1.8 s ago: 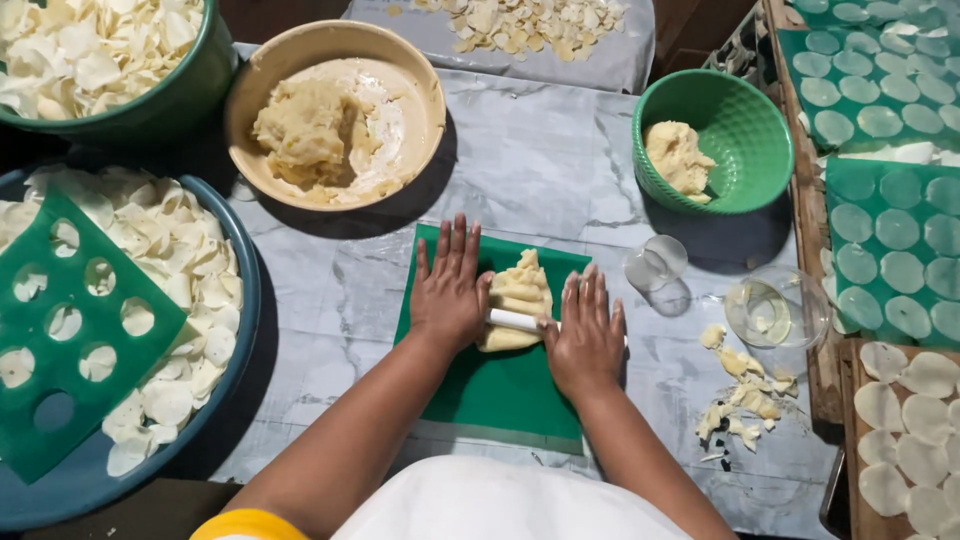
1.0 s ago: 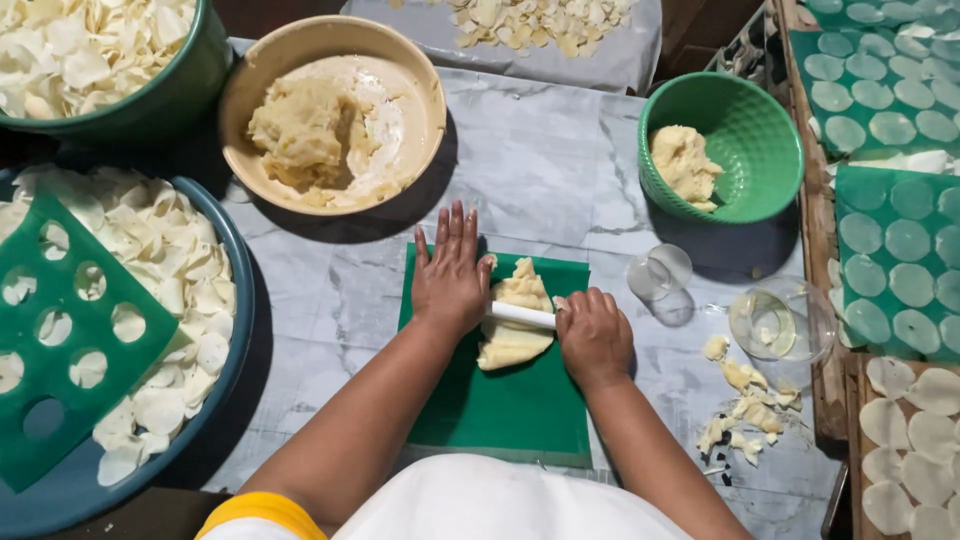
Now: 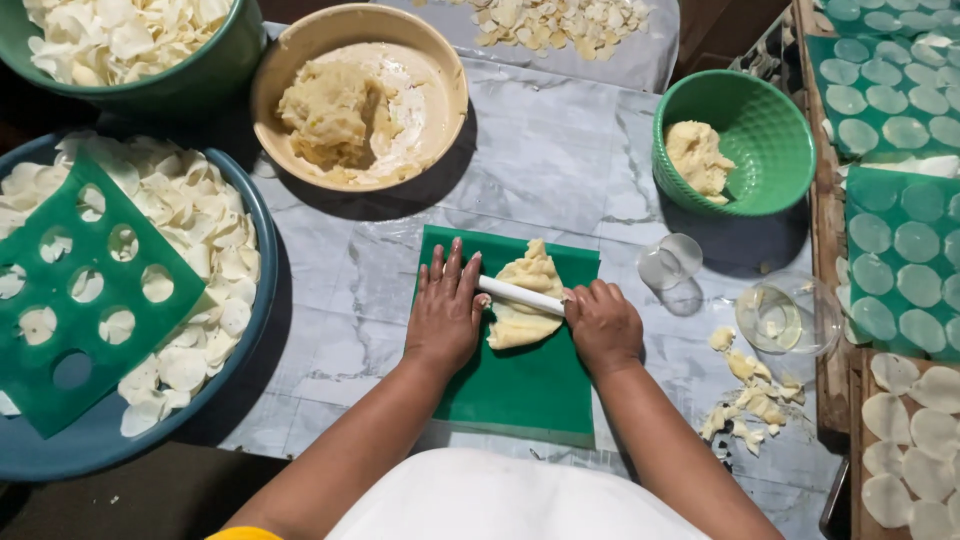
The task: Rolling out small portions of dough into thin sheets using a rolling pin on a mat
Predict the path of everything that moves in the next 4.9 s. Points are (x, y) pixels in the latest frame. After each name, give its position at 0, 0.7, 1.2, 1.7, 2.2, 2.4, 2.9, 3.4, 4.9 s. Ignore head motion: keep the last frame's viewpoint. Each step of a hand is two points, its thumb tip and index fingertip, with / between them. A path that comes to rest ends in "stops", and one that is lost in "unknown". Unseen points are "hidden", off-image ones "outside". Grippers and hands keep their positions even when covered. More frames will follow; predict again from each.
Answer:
white rolling pin: (531, 299) (548, 300) (547, 308) (538, 305) (535, 311) (534, 306) (535, 322) stops
flattened dough piece: (526, 297) (514, 317) (514, 305) (528, 296) stops
left hand: (488, 298)/(478, 254) (489, 305)/(460, 254) (487, 303)/(462, 252) (489, 296)/(504, 260) (492, 290)/(497, 263) (486, 286)/(489, 248) (497, 292)/(486, 246) (496, 291)/(488, 245) (488, 283)/(474, 242)
right hand: (565, 296)/(581, 309) (508, 274)/(499, 235) (518, 294)/(513, 246) (573, 337)/(566, 309) (570, 334)/(556, 306) (580, 338)/(566, 309) (558, 329)/(574, 285) (555, 325)/(581, 280) (554, 321)/(582, 279)

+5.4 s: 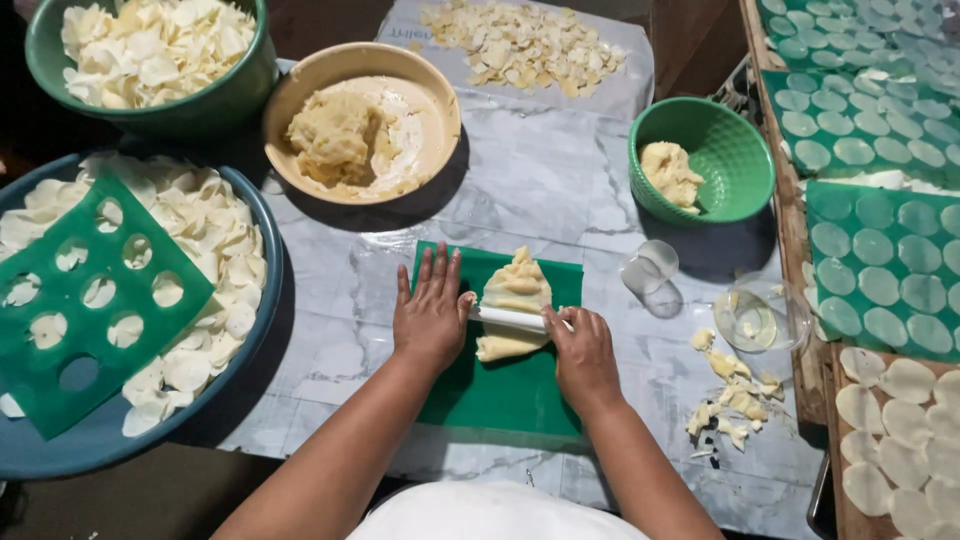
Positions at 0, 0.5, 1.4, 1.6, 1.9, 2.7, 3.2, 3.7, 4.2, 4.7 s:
white rolling pin: (519, 320) (521, 303) (516, 287) (523, 283) (526, 271) (518, 276) (520, 288) (519, 288) (524, 300) (528, 298)
flattened dough piece: (514, 305) (515, 313) (516, 309) (517, 295) (517, 299) (514, 300) (515, 289) (516, 283) (520, 279) (515, 273)
left hand: (472, 295)/(458, 254) (478, 270)/(465, 236) (481, 249)/(469, 216) (483, 255)/(472, 220) (488, 240)/(478, 206) (489, 246)/(480, 214) (485, 271)/(476, 237) (484, 268)/(478, 249) (485, 278)/(480, 240) (478, 292)/(473, 250)
right hand: (559, 336)/(546, 312) (549, 319)/(558, 283) (544, 284)/(568, 249) (546, 304)/(560, 266) (561, 292)/(554, 269) (544, 282)/(564, 248) (544, 314)/(558, 272) (548, 309)/(545, 288) (539, 316)/(556, 274) (539, 325)/(552, 283)

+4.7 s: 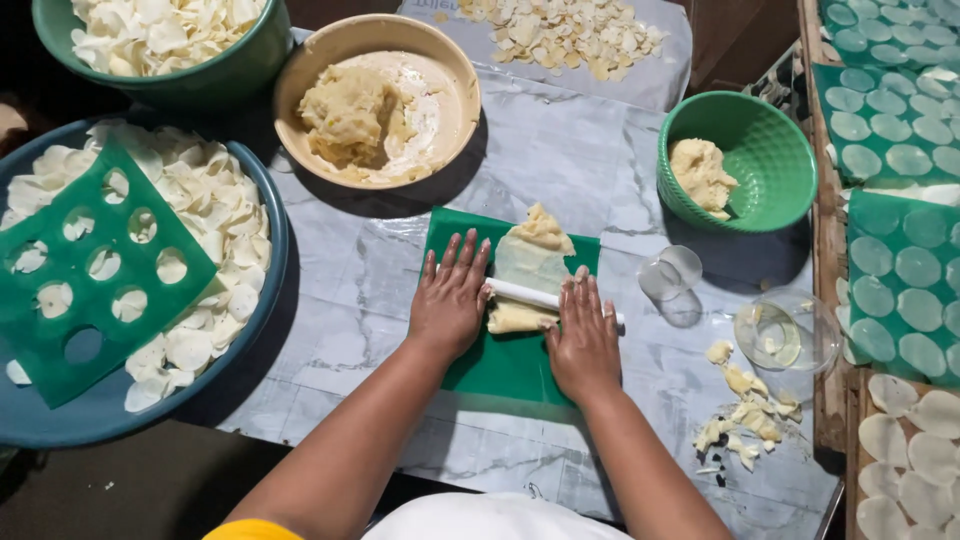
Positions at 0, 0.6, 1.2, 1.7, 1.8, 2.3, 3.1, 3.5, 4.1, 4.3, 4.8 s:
white rolling pin: (540, 299) (521, 296) (519, 293) (517, 315) (522, 300) (525, 323) (523, 302) (520, 294) (526, 280) stops
left hand: (489, 288)/(487, 244) (477, 301)/(490, 266) (494, 248)/(489, 212) (483, 294)/(485, 255) (492, 257)/(489, 223) (487, 305)/(485, 269) (492, 282)/(489, 235) (477, 310)/(453, 254) (478, 326)/(430, 268) stops
right hand: (549, 326)/(567, 283) (573, 333)/(564, 304) (537, 265)/(568, 235) (538, 319)/(555, 283) (542, 278)/(566, 246) (551, 343)/(545, 321) (538, 318)/(558, 274) (533, 281)/(559, 243) (495, 255)/(519, 213) (496, 252)/(521, 213) (502, 241)/(536, 201)

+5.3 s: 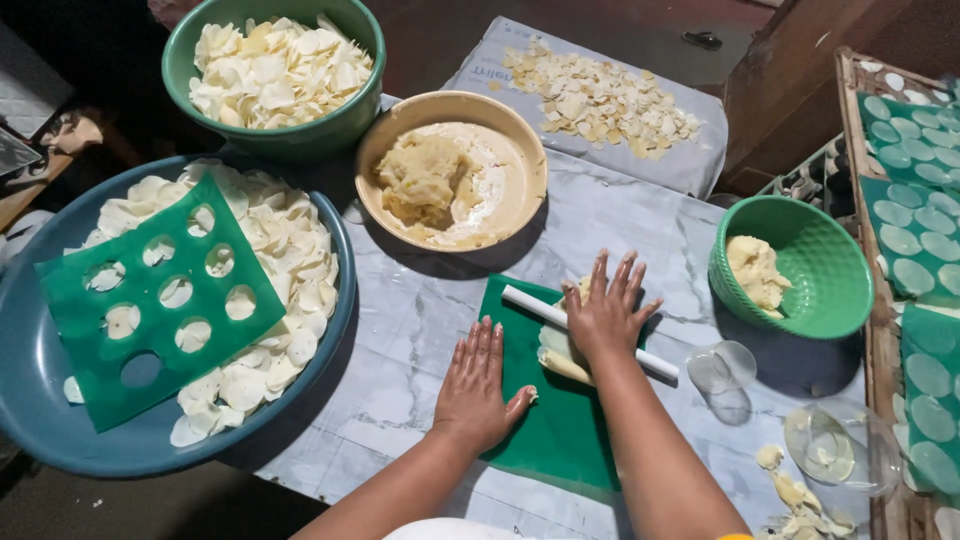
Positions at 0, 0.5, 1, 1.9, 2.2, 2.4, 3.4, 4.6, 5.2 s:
white rolling pin: (590, 332) (595, 335) (576, 353) (606, 401) (606, 389) (606, 391) (598, 405) (585, 392) (579, 387)
flattened dough piece: (564, 333) (568, 336) (585, 335) (586, 338) (581, 340) (584, 343) (578, 350) (585, 346) (585, 346)
left hand: (531, 386)/(497, 328) (522, 387)/(497, 330) (485, 365)/(483, 311) (545, 354)/(543, 309) (552, 335)/(549, 291) (550, 337)/(552, 292) (553, 350)/(546, 298) (535, 420)/(536, 367) (522, 408)/(519, 357)
right hand: (568, 282)/(605, 250) (578, 285)/(620, 256) (621, 392)/(616, 366) (611, 420)/(598, 383) (624, 418)/(612, 375) (620, 415)/(613, 378) (596, 422)/(601, 392) (585, 389)/(585, 357) (608, 431)/(607, 397)

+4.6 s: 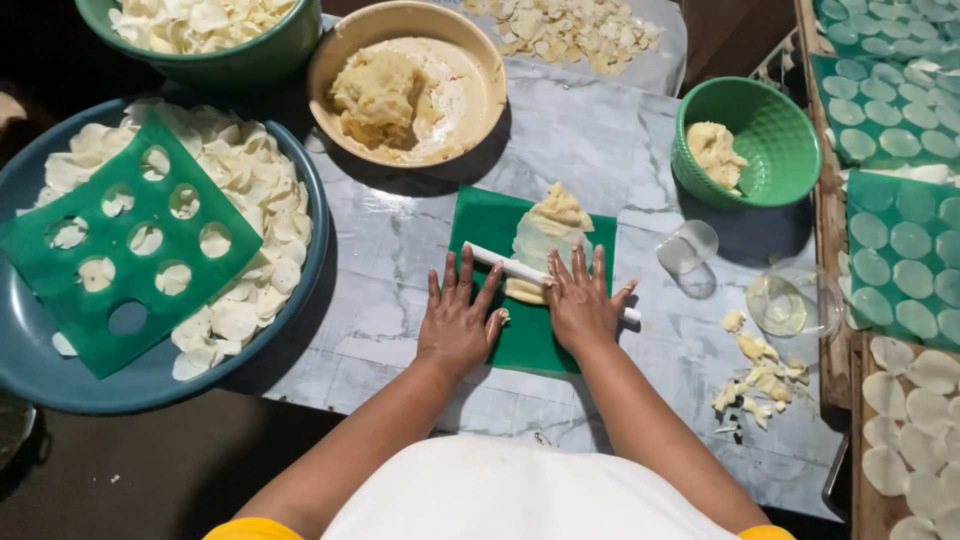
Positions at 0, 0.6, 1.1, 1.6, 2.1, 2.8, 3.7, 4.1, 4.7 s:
flattened dough piece: (547, 245) (548, 246) (546, 257) stops
left hand: (506, 311)/(500, 263) (492, 302)/(483, 255) (515, 252)/(506, 215) (508, 252)/(503, 213) (504, 256)/(501, 207) (508, 223)/(493, 183) (511, 244)/(497, 204) (514, 207)/(499, 169) (511, 249)/(496, 207)
right hand: (550, 281)/(548, 253) (577, 320)/(573, 289) (575, 289)/(588, 256) (590, 312)/(583, 278) (581, 324)/(575, 292) (560, 260)/(585, 227) (580, 311)/(578, 281) (561, 248)/(581, 220) (576, 321)/(570, 296)

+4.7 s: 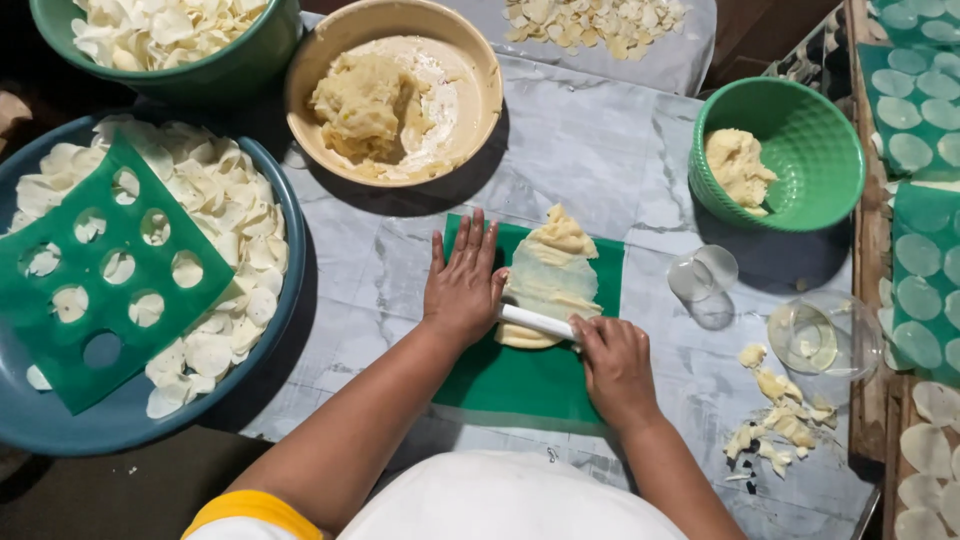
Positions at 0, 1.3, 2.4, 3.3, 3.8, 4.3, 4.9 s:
white rolling pin: (547, 326) (552, 282) (556, 281) (545, 318) (545, 315) (547, 327) (550, 330)
left hand: (509, 272)/(494, 225) (506, 243)/(493, 205) (507, 266)/(501, 223) (498, 302)/(494, 257) (500, 286)/(495, 244) (506, 306)/(502, 264) (503, 301)/(500, 252)
right hand: (580, 348)/(574, 321) (564, 294)/(597, 248) (564, 308)/(572, 273) (572, 343)/(579, 295) (564, 331)/(576, 287) (580, 348)/(575, 320) (570, 351)/(587, 306)

